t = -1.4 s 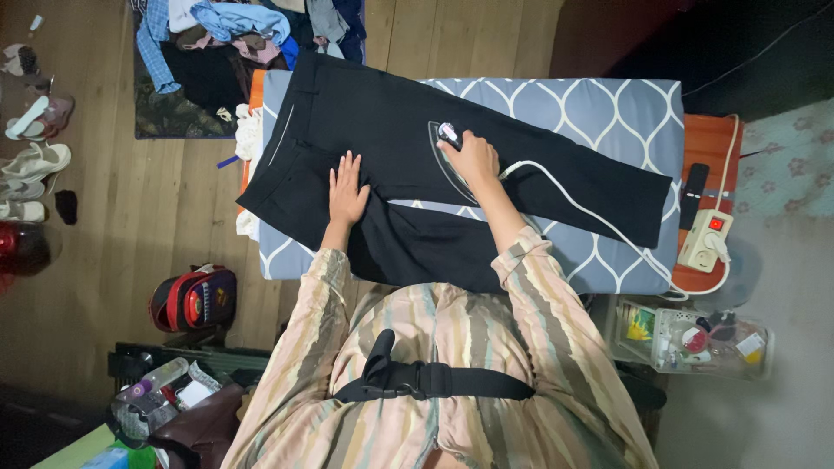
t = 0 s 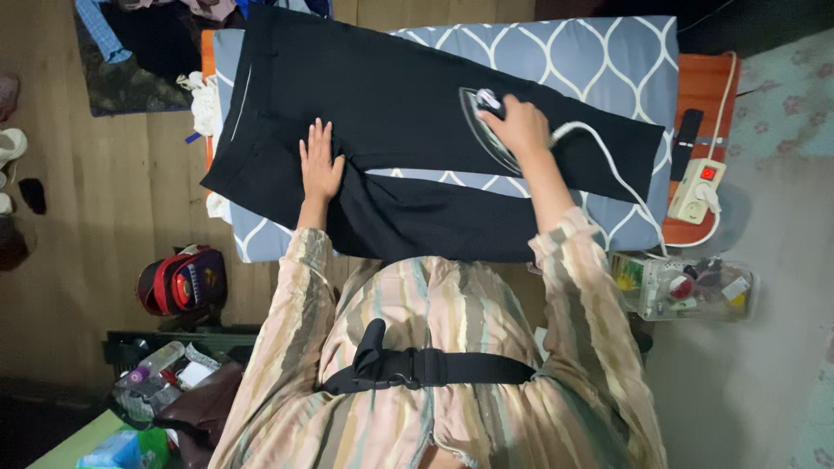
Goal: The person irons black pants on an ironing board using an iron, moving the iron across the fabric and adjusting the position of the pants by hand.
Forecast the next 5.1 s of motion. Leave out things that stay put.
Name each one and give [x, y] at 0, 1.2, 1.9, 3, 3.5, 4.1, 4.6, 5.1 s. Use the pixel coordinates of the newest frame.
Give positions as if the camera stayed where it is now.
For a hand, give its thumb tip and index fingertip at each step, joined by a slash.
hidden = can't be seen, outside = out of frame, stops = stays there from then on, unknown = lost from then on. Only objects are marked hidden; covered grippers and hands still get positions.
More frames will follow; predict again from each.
electric iron with white cord: [493, 128] [423, 100] [433, 93] [510, 104] [554, 144] [574, 159] [420, 148] [415, 148]
right hand: [479, 114]/[507, 112] [410, 105]/[428, 85] [414, 89]/[442, 82] [498, 77]/[522, 91] [548, 120]/[573, 135] [568, 136]/[590, 147] [407, 153]/[429, 133] [399, 156]/[420, 139]

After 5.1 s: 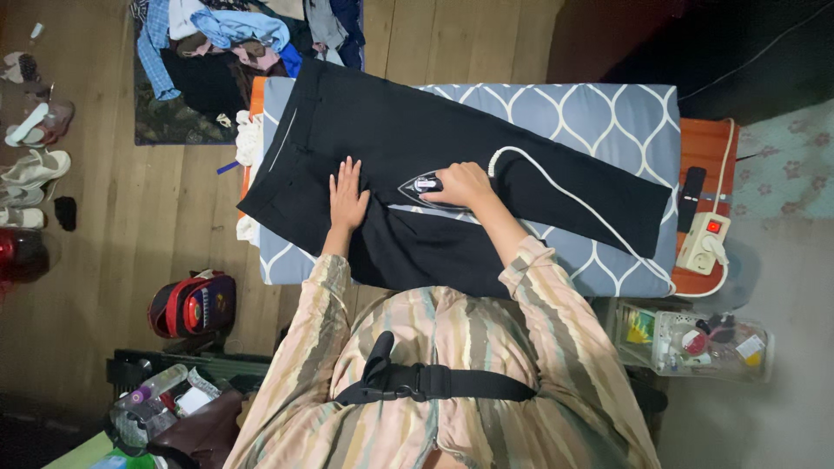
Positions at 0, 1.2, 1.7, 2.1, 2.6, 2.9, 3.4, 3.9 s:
right hand: [421, 196]/[441, 183] [423, 198]/[442, 183] [423, 195]/[444, 182] [423, 192]/[445, 180] [424, 194]/[446, 184] [422, 179]/[446, 173] [422, 187]/[447, 179] [423, 191]/[446, 180]

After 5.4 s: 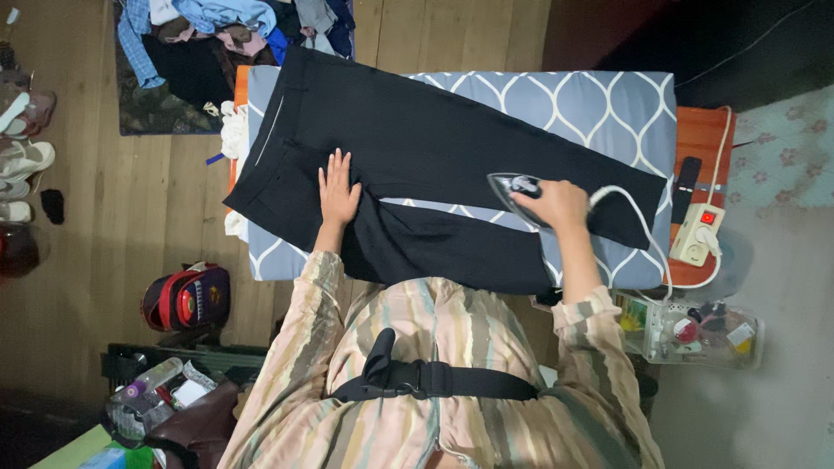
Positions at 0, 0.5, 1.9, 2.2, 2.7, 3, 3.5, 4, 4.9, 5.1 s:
electric iron with white cord: [526, 198] [470, 178] [611, 143] [615, 112] [630, 111] stops
black pants: [384, 160] [384, 160] [384, 160] [384, 160] [384, 160] [392, 159] [380, 158] [377, 157] [377, 136] [374, 139]
left hand: [358, 185]/[346, 152] [360, 186]/[348, 153] [429, 172]/[429, 147] [447, 178]/[453, 162] [330, 161]/[321, 140] [307, 153]/[266, 128] [305, 162]/[269, 149] [287, 154]/[267, 153] [278, 161]/[268, 153] [281, 164]/[263, 154]
right hand: [508, 197]/[534, 195] [454, 179]/[480, 172] [598, 132]/[623, 140] [603, 102]/[625, 103] [499, 168]/[517, 144] [453, 201]/[452, 173] [456, 102]/[452, 92] [428, 123]/[428, 107] [484, 144]/[511, 114] [506, 108]/[509, 100]

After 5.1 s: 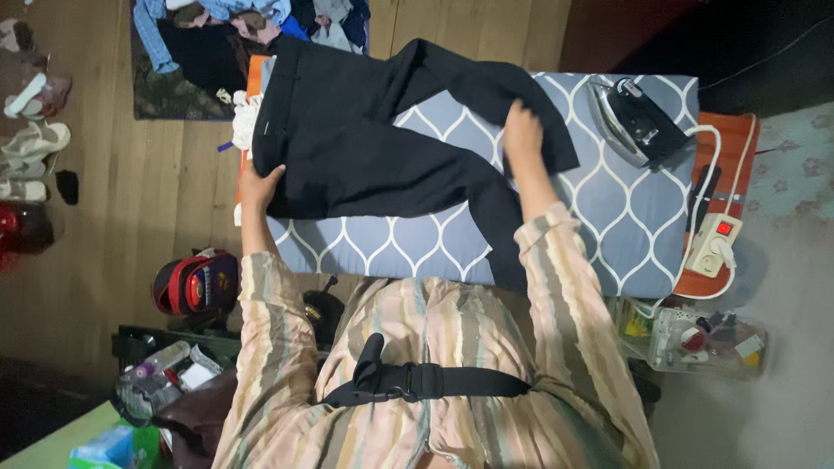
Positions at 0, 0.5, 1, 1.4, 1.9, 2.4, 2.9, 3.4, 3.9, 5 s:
electric iron with white cord: [637, 121] [637, 121] [637, 121] [637, 121] [637, 121] [637, 121] [637, 121] [637, 121] [637, 121] [456, 130]
black pants: [378, 141] [387, 148] [398, 154] [433, 169] [433, 166] [430, 166] [430, 164] [426, 165] [412, 159] [412, 159]
left hand: [283, 166]/[265, 154] [378, 170]/[374, 140] [448, 175]/[444, 148] [441, 146]/[440, 126] [472, 236]/[481, 208] [469, 216]/[478, 204] [459, 234]/[465, 220] [468, 171]/[475, 138] [488, 182]/[489, 147] [370, 148]/[360, 122]
right hand: [516, 112]/[520, 103] [474, 194]/[484, 187] [550, 259]/[550, 238] [666, 220]/[675, 201] [632, 190]/[677, 199] [661, 163]/[669, 176] [655, 245]/[665, 249] [640, 194]/[671, 197] [676, 162]/[697, 159] [456, 139]/[471, 105]

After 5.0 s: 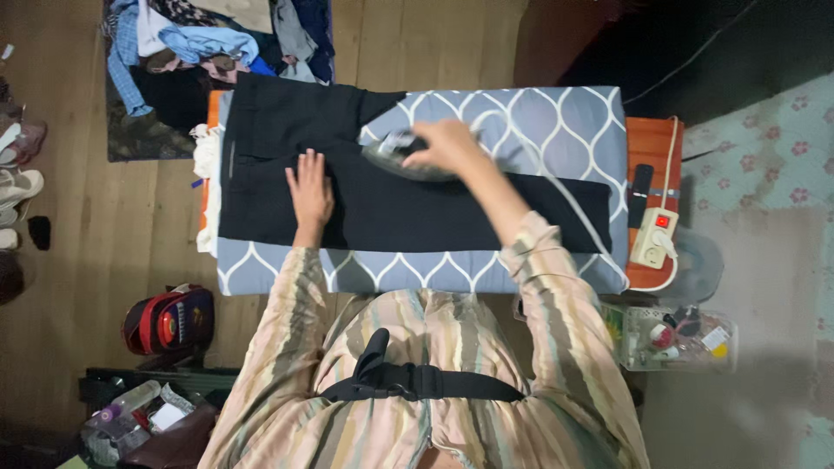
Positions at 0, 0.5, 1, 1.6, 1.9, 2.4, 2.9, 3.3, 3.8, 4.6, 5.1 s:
electric iron with white cord: [407, 156] [369, 205] [387, 200] [395, 204] [402, 201] [403, 200] [383, 198] [373, 200] [361, 221] [305, 206] [309, 203]
black pants: [358, 182] [345, 179] [360, 175] [362, 179] [365, 178] [365, 177] [348, 175] [341, 179] [336, 179] [345, 174] [345, 175]
left hand: [331, 179]/[321, 154] [271, 179]/[223, 170] [280, 185]/[260, 184] [283, 187]/[273, 185] [287, 186]/[276, 183] [286, 185]/[276, 183] [269, 184]/[255, 183] [263, 188]/[243, 181] [262, 189]/[242, 180] [254, 190]/[253, 184] [251, 191]/[252, 187]
right hand: [407, 165]/[419, 134] [364, 211]/[379, 196] [382, 205]/[399, 193] [390, 209]/[408, 196] [396, 206]/[418, 195] [396, 202]/[419, 194] [377, 202]/[398, 193] [367, 201]/[386, 191] [365, 216]/[387, 211] [297, 216]/[316, 199] [299, 211]/[322, 199]

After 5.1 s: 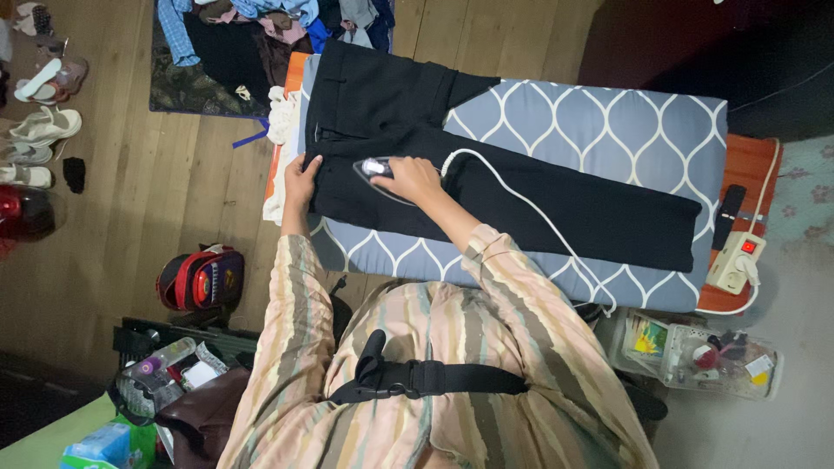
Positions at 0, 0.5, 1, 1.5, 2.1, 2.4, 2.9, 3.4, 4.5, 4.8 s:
electric iron with white cord: [388, 179] [390, 180] [393, 179] [392, 184] [395, 191] [396, 184] [398, 187] [438, 213] [394, 162] [401, 162]
black pants: [416, 151] [416, 153] [416, 153] [416, 153] [416, 154] [418, 156] [422, 162] [421, 164] [427, 170] [426, 171]
left hand: [320, 157]/[321, 154] [320, 159]/[321, 156] [319, 160]/[320, 156] [318, 159]/[320, 157] [318, 158]/[319, 156] [319, 160]/[320, 157] [321, 161]/[322, 158] [315, 161]/[317, 162] [315, 141]/[316, 135] [315, 139]/[316, 134]
right hand: [373, 185]/[394, 174] [373, 183]/[397, 176] [374, 185]/[397, 175] [376, 191]/[401, 182] [381, 201]/[402, 188] [378, 190]/[402, 184] [382, 194]/[407, 186] [424, 225]/[449, 215] [381, 176]/[402, 161] [387, 173]/[412, 163]

